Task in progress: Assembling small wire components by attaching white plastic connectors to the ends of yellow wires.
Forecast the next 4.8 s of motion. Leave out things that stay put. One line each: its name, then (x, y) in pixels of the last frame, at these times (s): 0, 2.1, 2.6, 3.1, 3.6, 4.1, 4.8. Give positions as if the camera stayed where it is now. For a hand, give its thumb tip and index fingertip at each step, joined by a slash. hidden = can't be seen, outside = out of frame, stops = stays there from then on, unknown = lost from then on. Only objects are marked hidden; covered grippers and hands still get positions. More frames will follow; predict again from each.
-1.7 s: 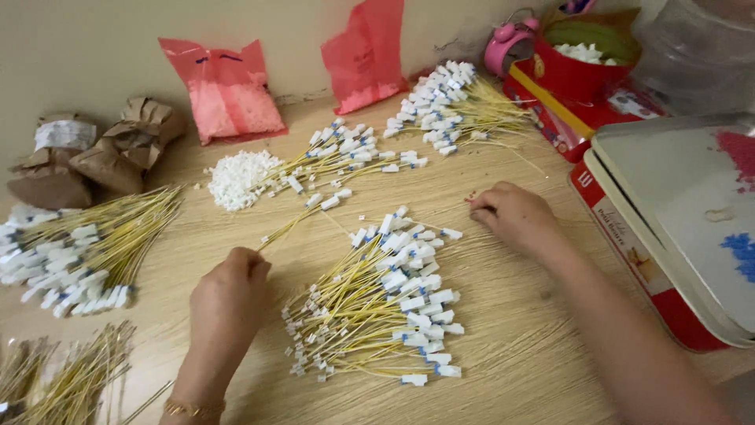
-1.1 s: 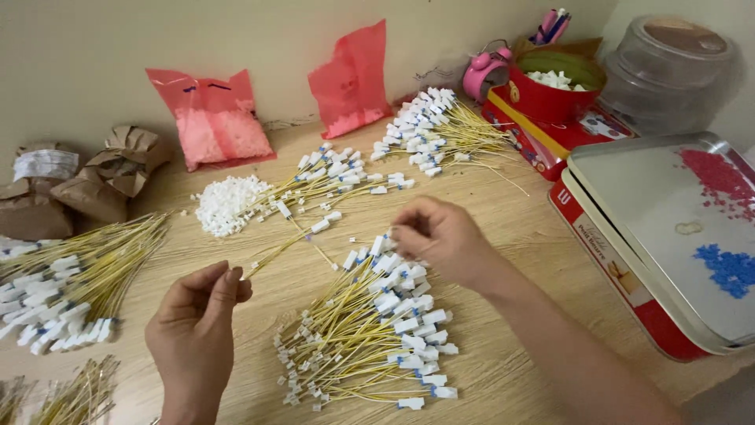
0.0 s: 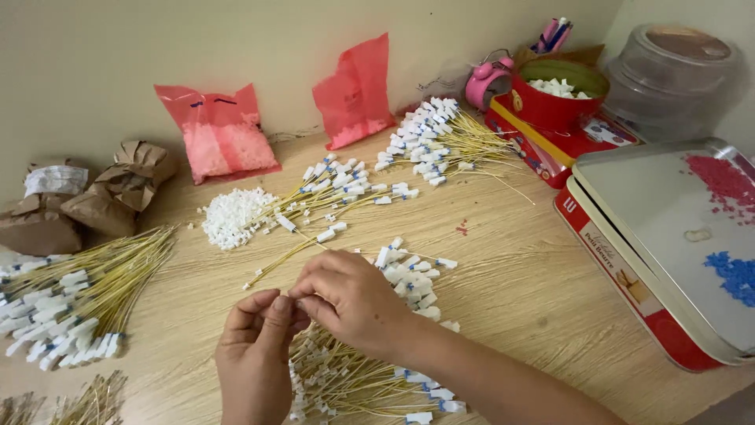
yellow wire with white connector: hidden hidden hidden hidden (352, 291) (365, 312) (366, 316)

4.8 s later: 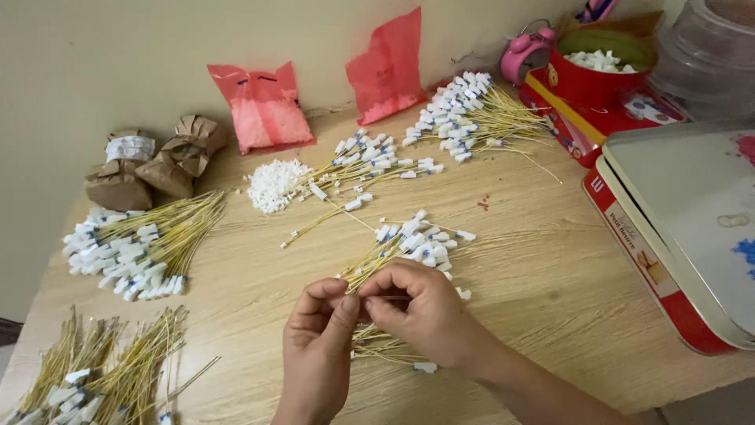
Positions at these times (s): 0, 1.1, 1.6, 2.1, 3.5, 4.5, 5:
yellow wire with white connector: (332, 213) (332, 213) (332, 213) (326, 215) (340, 272) (346, 277) (347, 276)
left hand: (351, 304)/(348, 288) (290, 246)/(287, 240) (287, 246)/(277, 243) (279, 247)/(274, 249) (328, 255)/(320, 241) (338, 269)/(332, 252) (339, 269)/(336, 253)
right hand: (370, 307)/(364, 304) (498, 245)/(496, 237) (520, 224)/(515, 217) (499, 227)/(493, 220) (346, 258)/(337, 250) (344, 264)/(338, 265) (344, 269)/(337, 268)

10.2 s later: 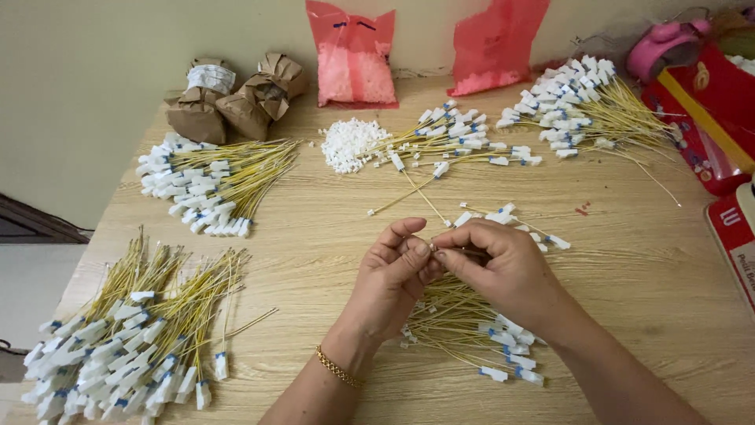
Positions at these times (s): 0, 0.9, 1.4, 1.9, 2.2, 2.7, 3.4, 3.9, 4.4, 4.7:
yellow wire with white connector: (409, 192) (409, 192) (409, 192) (403, 196) (401, 196) (382, 189) (442, 237) (459, 237) stops
left hand: (421, 247)/(418, 225) (439, 249)/(434, 231) (426, 243)/(420, 217) (362, 217)/(357, 211) (359, 213)/(356, 208) (360, 187)/(363, 181) (422, 226)/(413, 213) (431, 234)/(421, 217) (432, 238)/(425, 220) (434, 240)/(425, 222)
right hand: (445, 259)/(437, 251) (448, 258)/(440, 251) (464, 247)/(455, 244) (599, 229)/(599, 222) (588, 205)/(590, 201) (589, 205)/(590, 211) (445, 230)/(439, 220) (448, 232)/(445, 229) (441, 243)/(440, 240) (444, 242)/(442, 241)

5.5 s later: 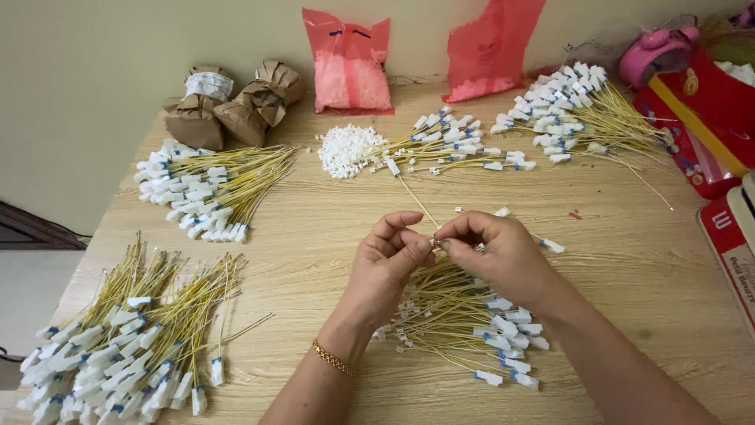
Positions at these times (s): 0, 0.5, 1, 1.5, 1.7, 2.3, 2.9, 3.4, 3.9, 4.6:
yellow wire with white connector: (413, 195) (413, 195) (413, 195) (409, 178) (410, 179) (404, 191) (397, 204) (379, 215) (443, 254) (452, 255)
left hand: (428, 240)/(419, 217) (420, 251)/(423, 232) (430, 224)/(421, 216) (412, 229)/(415, 223) (407, 229)/(411, 223) (427, 235)/(405, 234) (365, 240)/(359, 238) (366, 210)/(363, 199) (430, 247)/(419, 222) (433, 265)/(424, 230)
right hand: (449, 251)/(441, 244) (471, 238)/(457, 226) (606, 221)/(600, 213) (604, 219)/(588, 212) (602, 217)/(598, 211) (590, 213)/(589, 209) (485, 237)/(479, 226) (452, 244)/(443, 232) (445, 242)/(439, 240) (445, 261)/(439, 261)

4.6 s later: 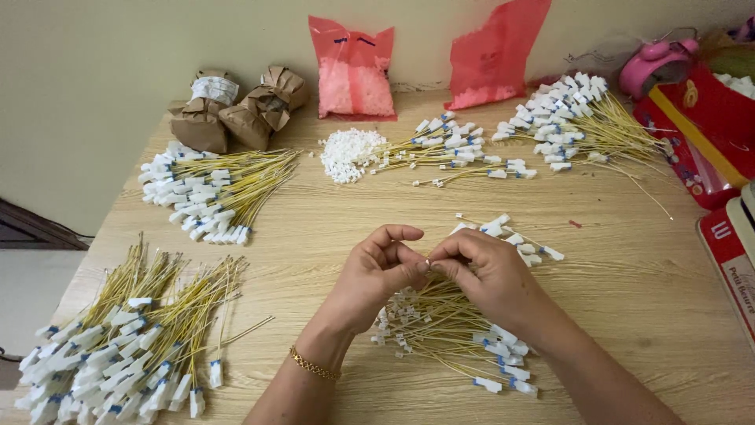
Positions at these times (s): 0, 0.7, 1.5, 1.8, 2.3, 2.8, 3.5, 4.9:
yellow wire with white connector: (462, 176) (462, 176) (462, 176) (462, 176) (469, 174) (465, 172) (407, 202) (443, 250)
left hand: (427, 267)/(418, 234) (423, 270)/(415, 227) (428, 199)/(424, 182) (435, 183)/(428, 181) (431, 190)/(426, 188) (429, 190)/(425, 184) (380, 201)/(382, 192) (429, 237)/(425, 222)
right hand: (438, 264)/(432, 264) (441, 272)/(433, 267) (599, 229)/(593, 219) (596, 235)/(577, 227) (566, 225)/(565, 220) (552, 218)/(555, 214) (446, 240)/(441, 229) (441, 240)/(437, 239)

